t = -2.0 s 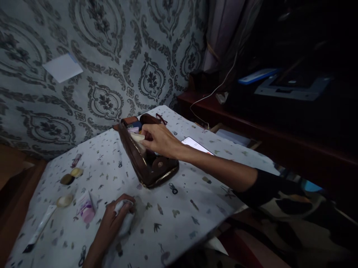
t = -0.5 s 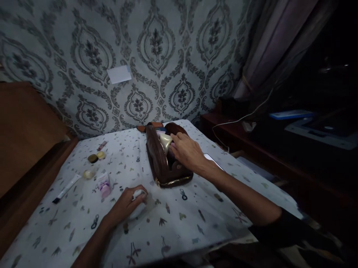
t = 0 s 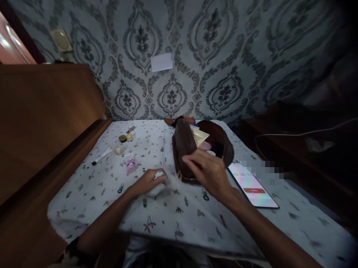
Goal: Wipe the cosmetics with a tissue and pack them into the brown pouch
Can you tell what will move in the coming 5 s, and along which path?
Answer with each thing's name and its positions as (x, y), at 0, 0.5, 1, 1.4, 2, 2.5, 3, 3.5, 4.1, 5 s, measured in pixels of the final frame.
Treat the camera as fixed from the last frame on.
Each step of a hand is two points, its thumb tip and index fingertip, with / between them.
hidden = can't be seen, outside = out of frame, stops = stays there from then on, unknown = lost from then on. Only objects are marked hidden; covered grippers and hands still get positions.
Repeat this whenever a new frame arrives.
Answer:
white tissue: (158, 183) (122, 145) (121, 150) (146, 153) (156, 169) (154, 168) (158, 172) (154, 172) (155, 174) (150, 174)
small yellow-lidded jar: (119, 150) hidden hidden hidden hidden (154, 170) (159, 171) (160, 172) (164, 173) (156, 176)
left hand: (167, 175)/(166, 182) (127, 143)/(128, 146) (124, 148)/(123, 146) (154, 150)/(153, 148) (159, 160)/(159, 166) (162, 159)/(160, 163) (163, 159)/(165, 162) (159, 159)/(164, 164) (163, 163)/(160, 171) (155, 155)/(154, 168)
right hand: (186, 157)/(184, 161) (151, 173)/(156, 183) (150, 175)/(155, 184) (160, 162)/(153, 166) (159, 163)/(158, 175) (152, 178)/(155, 169) (158, 176)/(157, 165) (159, 178)/(155, 165) (160, 176)/(160, 172) (154, 180)/(153, 169)

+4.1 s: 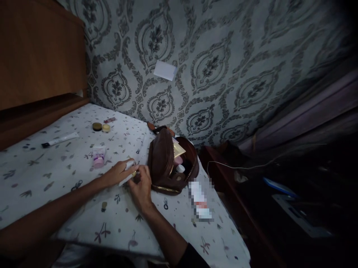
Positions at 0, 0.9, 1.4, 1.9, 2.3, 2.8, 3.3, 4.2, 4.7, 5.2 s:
white tissue: (128, 174) (121, 174) (126, 173) (122, 173) (126, 174) (131, 181) (128, 181) (127, 181) (127, 182) (131, 183)
small yellow-lidded jar: (135, 174) (126, 176) (134, 170) (130, 171) (135, 168) (162, 165) (187, 149) (182, 143) stops
left hand: (139, 165)/(133, 172) (134, 155)/(127, 168) (137, 160)/(132, 170) (132, 154)/(127, 167) (140, 171)/(137, 170) (140, 176)/(134, 178) (140, 173)/(135, 171) (139, 172)/(135, 172) (140, 174)/(134, 173) (141, 177)/(135, 178)
right hand: (131, 177)/(132, 173) (123, 180)/(126, 169) (130, 176)/(134, 165) (126, 176)/(131, 166) (134, 175)/(137, 164) (159, 169)/(167, 160) (186, 152)/(189, 147) (180, 148)/(181, 144) (181, 147)/(180, 142) (181, 147)/(180, 136)

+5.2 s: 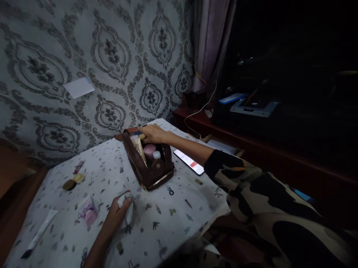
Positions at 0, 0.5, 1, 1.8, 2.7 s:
white tissue: (128, 209) (119, 206) (76, 178) hidden (116, 200)
left hand: (130, 197)/(131, 200) (122, 194)/(124, 203) (80, 172)/(82, 174) unknown
right hand: (143, 140)/(136, 133) (140, 153)/(137, 152) (122, 209)/(118, 213) (121, 207)/(118, 203) (120, 214)/(118, 196)

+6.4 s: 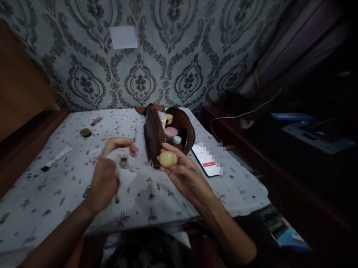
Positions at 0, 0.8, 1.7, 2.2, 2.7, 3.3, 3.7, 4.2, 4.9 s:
white tissue: hidden (137, 175) (141, 163) (138, 167) (133, 163) (138, 163) stops
small yellow-lidded jar: (167, 159) (146, 166) (142, 163) (140, 161) (139, 159) hidden hidden hidden hidden
right hand: (170, 165)/(165, 144) (142, 174)/(147, 160) (141, 158)/(139, 158) (139, 159)/(136, 163) (139, 161)/(135, 161) (142, 159)/(142, 160) stops

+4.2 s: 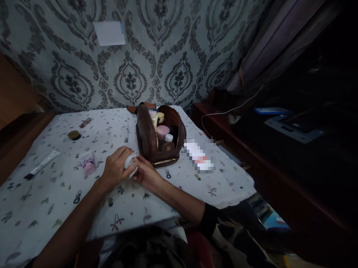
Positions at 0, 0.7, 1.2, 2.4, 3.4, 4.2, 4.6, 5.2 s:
white tissue: (131, 164) (129, 162) (128, 163) (127, 162) (124, 160) (128, 161) stops
left hand: (136, 159)/(135, 158) (132, 156)/(133, 156) (130, 155)/(132, 158) (128, 153)/(130, 159) (124, 151)/(123, 161) (130, 156)/(129, 155) (130, 155)/(129, 157) (128, 154)/(127, 159)

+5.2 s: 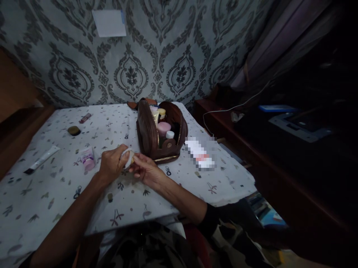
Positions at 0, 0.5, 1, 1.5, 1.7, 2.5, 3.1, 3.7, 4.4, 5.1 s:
white tissue: (128, 158) (120, 154) (127, 156) (127, 156) (130, 157) (129, 157) (119, 147) (73, 132) (81, 132) (122, 159)
small yellow-lidded jar: (131, 162) (134, 166) (167, 128) (164, 120) (160, 119) stops
dark olive-lidded jar: (74, 130) (74, 130) (74, 130) (74, 130) (74, 130) (74, 130) (74, 130) (73, 130) (73, 130) (119, 152)
left hand: (127, 150)/(127, 156) (123, 148)/(123, 155) (130, 152)/(128, 158) (132, 152)/(129, 157) (133, 153)/(130, 158) (133, 153)/(130, 157) (122, 144)/(120, 148) (68, 124)/(62, 121) (81, 127)/(74, 129) (120, 152)/(117, 148)
right hand: (133, 157)/(132, 156) (134, 167)/(138, 162) (169, 132)/(167, 121) (164, 120)/(166, 115) (160, 118)/(164, 116) (162, 121)/(167, 123) (115, 170)/(123, 175) (106, 170)/(113, 173) (111, 164)/(115, 169) (119, 147)/(120, 154)

